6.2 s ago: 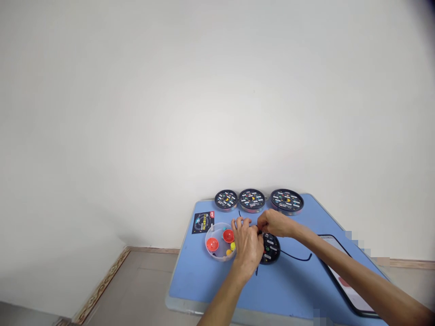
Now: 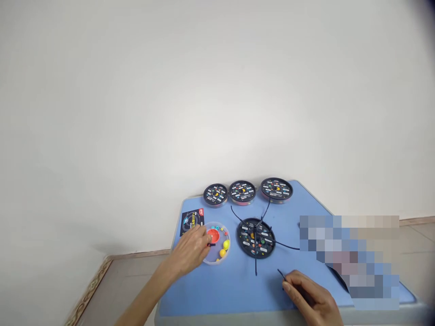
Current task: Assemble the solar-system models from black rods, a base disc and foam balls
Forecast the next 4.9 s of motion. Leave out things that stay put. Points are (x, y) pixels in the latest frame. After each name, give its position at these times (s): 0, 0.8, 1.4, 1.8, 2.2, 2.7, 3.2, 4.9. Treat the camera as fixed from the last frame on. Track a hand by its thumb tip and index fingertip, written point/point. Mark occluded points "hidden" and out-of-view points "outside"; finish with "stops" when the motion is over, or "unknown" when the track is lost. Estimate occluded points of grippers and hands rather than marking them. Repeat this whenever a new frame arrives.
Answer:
short curved black rod: (281, 274) outside outside outside outside outside outside outside
small black connector piece: (211, 244) outside outside outside outside outside outside outside
left hand: (206, 243)/(209, 249) outside outside outside outside outside outside outside
right hand: (282, 283)/(289, 296) outside outside outside outside outside outside outside

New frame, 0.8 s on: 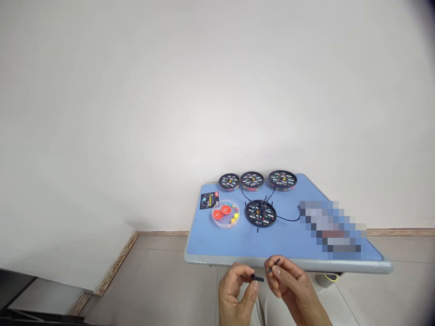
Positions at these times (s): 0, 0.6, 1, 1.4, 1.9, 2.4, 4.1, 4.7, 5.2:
short curved black rod: (275, 264) (278, 279) (282, 269) (274, 280) (272, 281) (272, 279) (273, 248) (260, 232) (257, 195)
small black connector piece: (258, 278) (264, 283) (263, 281) (263, 282) (262, 283) (262, 283) (267, 260) (264, 247) (265, 197)
left hand: (255, 280)/(254, 276) (265, 287)/(263, 277) (264, 286)/(260, 274) (262, 285)/(259, 275) (261, 286)/(260, 278) (261, 285)/(263, 282) (268, 265)/(268, 256) (259, 229)/(261, 232) (258, 188)/(255, 195)
right hand: (272, 264)/(269, 268) (281, 275)/(277, 277) (279, 273)/(275, 274) (279, 279)/(275, 279) (276, 280)/(272, 281) (272, 277)/(270, 281) (268, 250)/(266, 255) (258, 236)/(259, 246) (261, 197)/(258, 197)

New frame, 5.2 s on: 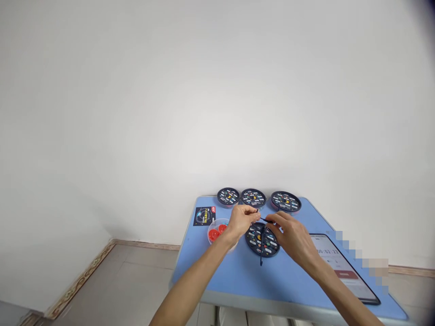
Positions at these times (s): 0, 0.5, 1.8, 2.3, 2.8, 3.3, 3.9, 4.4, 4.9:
yellow ringed planet ball: (235, 240) (235, 240) (235, 240) (235, 240) (235, 240) (235, 240) (232, 235) (227, 225) (264, 295)
left hand: (266, 212)/(262, 220) (262, 214)/(258, 219) (255, 212)/(253, 212) (218, 221)/(221, 221) (221, 239)/(226, 231) (217, 236)/(224, 235) (230, 236)/(235, 236) (229, 226)/(232, 225) (260, 288)/(268, 291)
right hand: (268, 223)/(264, 221) (268, 225)/(263, 225) (272, 226)/(268, 228) (272, 260)/(267, 260) unknown

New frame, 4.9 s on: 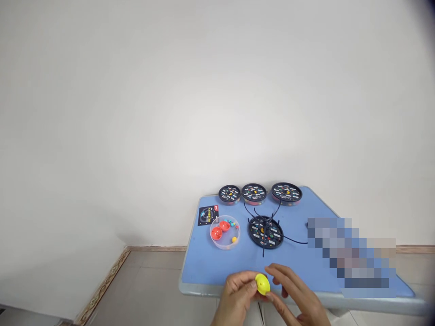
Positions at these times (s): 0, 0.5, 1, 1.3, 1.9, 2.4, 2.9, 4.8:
yellow ringed planet ball: (262, 284) (291, 294) (305, 276) (306, 271) (333, 249) (320, 234) (316, 233) (312, 236)
left hand: (258, 278)/(268, 280) (286, 286)/(288, 282) (299, 270)/(298, 272) (300, 265)/(298, 268) (305, 250)/(310, 245) (311, 239)/(317, 234) (310, 240)/(323, 243) (308, 245)/(319, 245)
right hand: (272, 292)/(265, 272) (293, 301)/(283, 278) unknown

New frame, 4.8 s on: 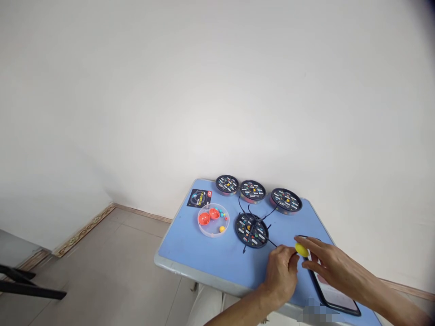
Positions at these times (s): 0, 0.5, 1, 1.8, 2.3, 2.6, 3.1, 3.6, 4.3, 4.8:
orange planet ball: (222, 229) (222, 229) (222, 229) (243, 241) (265, 254) (263, 260) (258, 258) (256, 254) (251, 251) (250, 253)
left hand: (294, 257)/(306, 260) (287, 274)/(293, 254) (208, 250)/(214, 238) (203, 237)/(209, 226) (229, 258)/(235, 248) (239, 256)/(243, 245) (243, 253)/(252, 250) (246, 253)/(253, 261) stops

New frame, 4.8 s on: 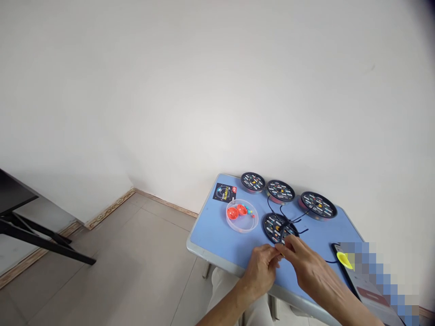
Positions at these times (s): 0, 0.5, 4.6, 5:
black base disc with rod arms: (280, 229) (280, 229) (298, 250) (298, 248)
orange planet ball: (285, 252) (282, 253) hidden (374, 265)
small teal planet ball: hidden hidden (275, 224) (355, 304)
left hand: (279, 254)/(290, 263) (277, 254)/(288, 266) (313, 278)/(310, 272) (316, 289)/(315, 277)
right hand: (297, 256)/(275, 252) (295, 255)/(284, 263) (275, 226)/(277, 229) (356, 299)/(340, 294)

